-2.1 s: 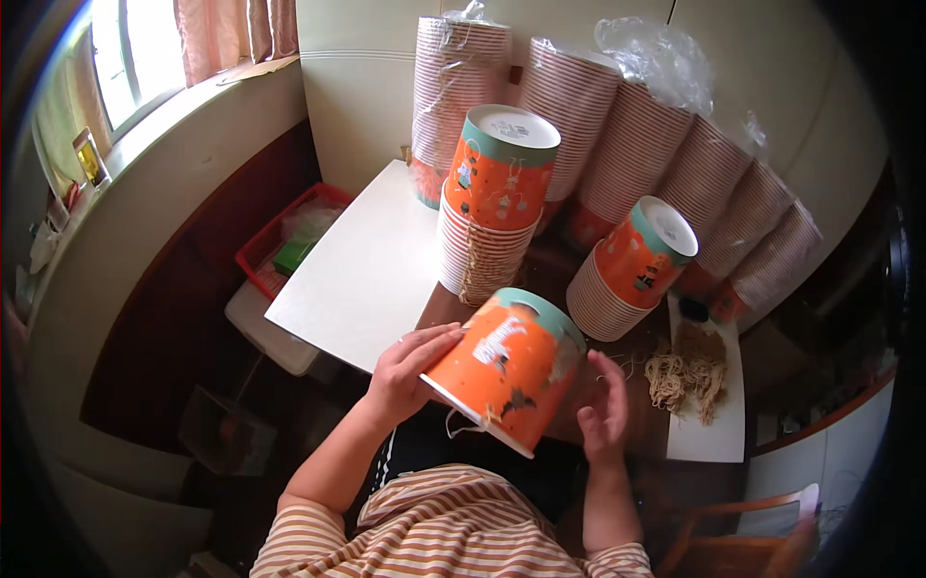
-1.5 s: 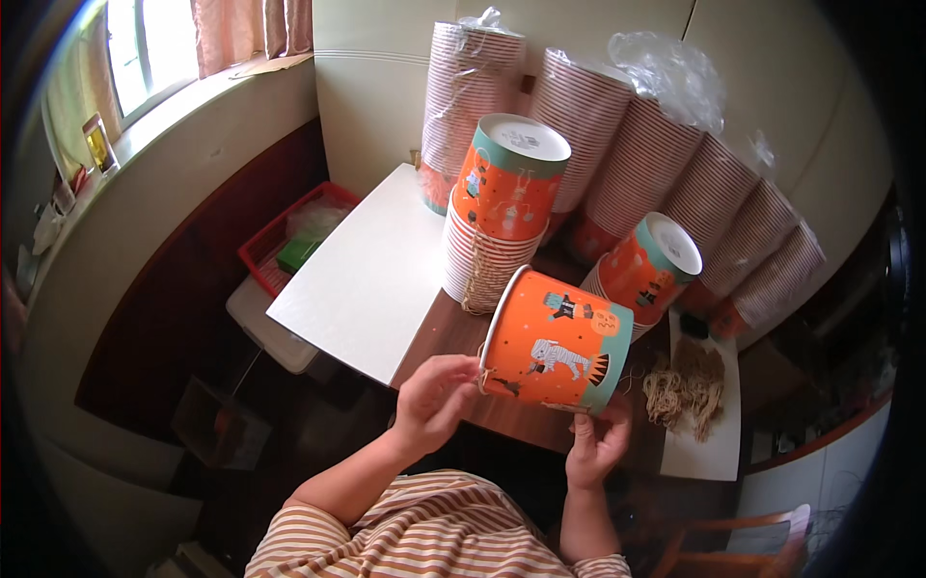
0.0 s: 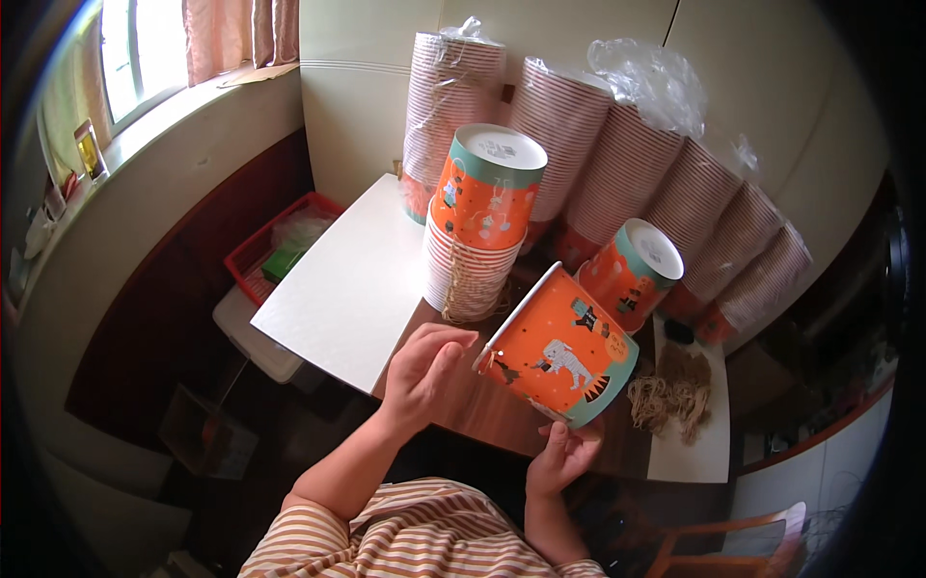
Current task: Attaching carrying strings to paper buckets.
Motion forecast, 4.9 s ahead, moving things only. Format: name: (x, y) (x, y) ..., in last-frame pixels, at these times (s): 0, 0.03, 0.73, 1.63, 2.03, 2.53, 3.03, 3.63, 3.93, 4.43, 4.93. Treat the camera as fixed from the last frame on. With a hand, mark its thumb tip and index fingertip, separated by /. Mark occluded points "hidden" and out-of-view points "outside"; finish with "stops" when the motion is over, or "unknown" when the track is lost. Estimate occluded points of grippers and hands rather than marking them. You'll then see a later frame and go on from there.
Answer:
orange paper bucket with string handle: (557, 348) (556, 349) (550, 353) (583, 351) (570, 375) (550, 387) (544, 389) (578, 360) (585, 329) (580, 282) (593, 191)
left hand: (460, 353)/(473, 346) (459, 345)/(475, 341) (476, 363)/(484, 357) (478, 314)/(485, 298) (523, 320)/(545, 314) (508, 365)/(521, 359) (495, 378)/(510, 370) (513, 371)/(517, 317) (539, 413)/(552, 391) (533, 341)/(532, 306) (597, 265)/(617, 250)
right hand: (558, 424)/(573, 419) (558, 425)/(573, 419) (550, 431)/(567, 424) (592, 418)/(582, 392) (589, 422)/(567, 401) (580, 422)/(553, 405) (575, 425)/(547, 406) (588, 419)/(572, 397) (591, 408)/(580, 389) (593, 381)/(603, 381) (637, 276)/(645, 279)

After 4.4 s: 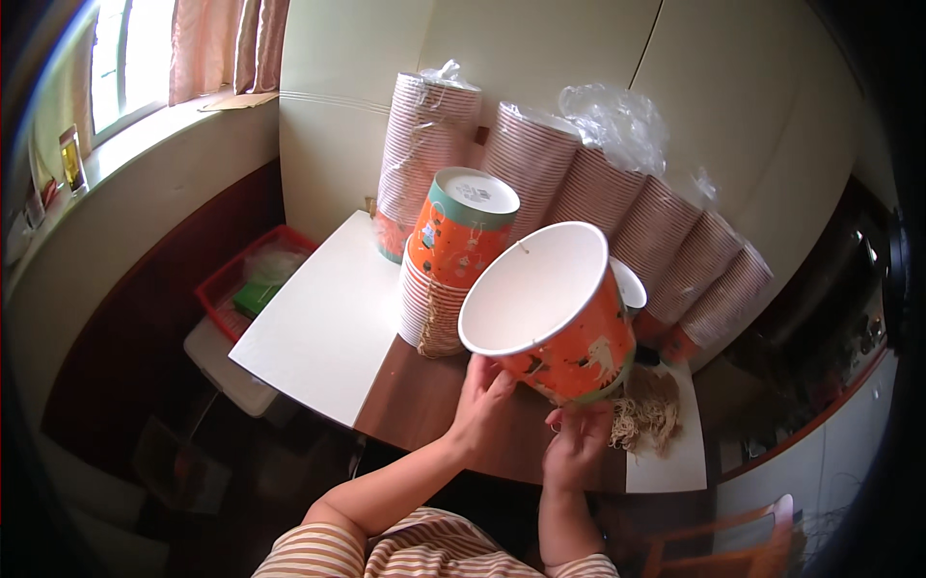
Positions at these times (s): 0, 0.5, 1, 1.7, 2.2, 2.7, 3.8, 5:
orange paper bucket with string handle: (550, 314) (559, 229) (479, 190) (453, 224) (454, 223) (458, 226) stops
orange paper bucket: (628, 289) (628, 289) (628, 289) (628, 289) (628, 289) (628, 289) (598, 301) (522, 400)
left hand: (510, 370)/(506, 338) (567, 298)/(584, 283) (548, 215)/(562, 199) (520, 253)/(539, 239) (460, 326)/(463, 316) (431, 299)/(410, 260) (437, 410)/(442, 395) (467, 403)/(476, 387)
right hand: (567, 403)/(577, 403) (604, 307)/(612, 308) (536, 192)/(537, 177) (483, 210)/(489, 200) (484, 203)/(490, 196) (477, 206)/(482, 200) (611, 312)/(622, 298) (573, 442)/(568, 433)

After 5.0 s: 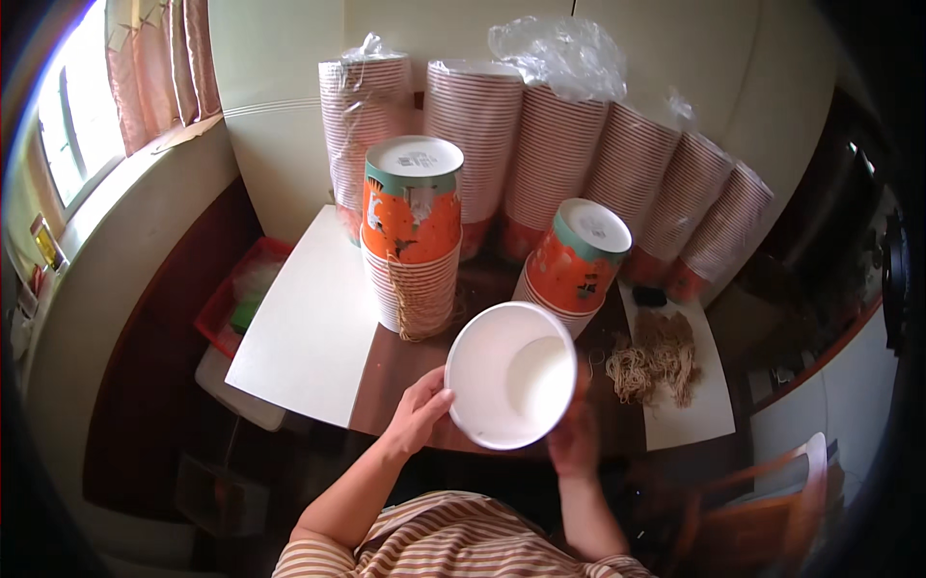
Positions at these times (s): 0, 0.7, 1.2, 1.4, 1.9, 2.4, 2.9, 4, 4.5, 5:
orange paper bucket: (512, 374) (479, 377) (496, 382) (496, 382) (496, 382) (496, 382) (496, 382) (496, 388) (501, 403) (500, 406)
piece of beige twine: (595, 364) (595, 364) (567, 380) (566, 369) (547, 442) (532, 446) (524, 449) (528, 346) (480, 359) (470, 355)
left hand: (451, 388)/(462, 368) (438, 400)/(417, 349) (436, 399)/(426, 380) (458, 409)/(459, 392) (525, 453)/(527, 444) (512, 457)/(514, 459) (509, 465)/(508, 463) (463, 341)/(465, 316) (446, 361)/(448, 366) (448, 355)/(454, 354)
right hand: (579, 409)/(573, 400) (577, 374)/(585, 374) (569, 368)/(576, 364) (572, 381)/(574, 382) (546, 452)/(550, 444) (530, 464)/(531, 452) (527, 468)/(525, 453) (522, 346)/(525, 345) (478, 366)/(480, 365) (477, 360)/(477, 359)

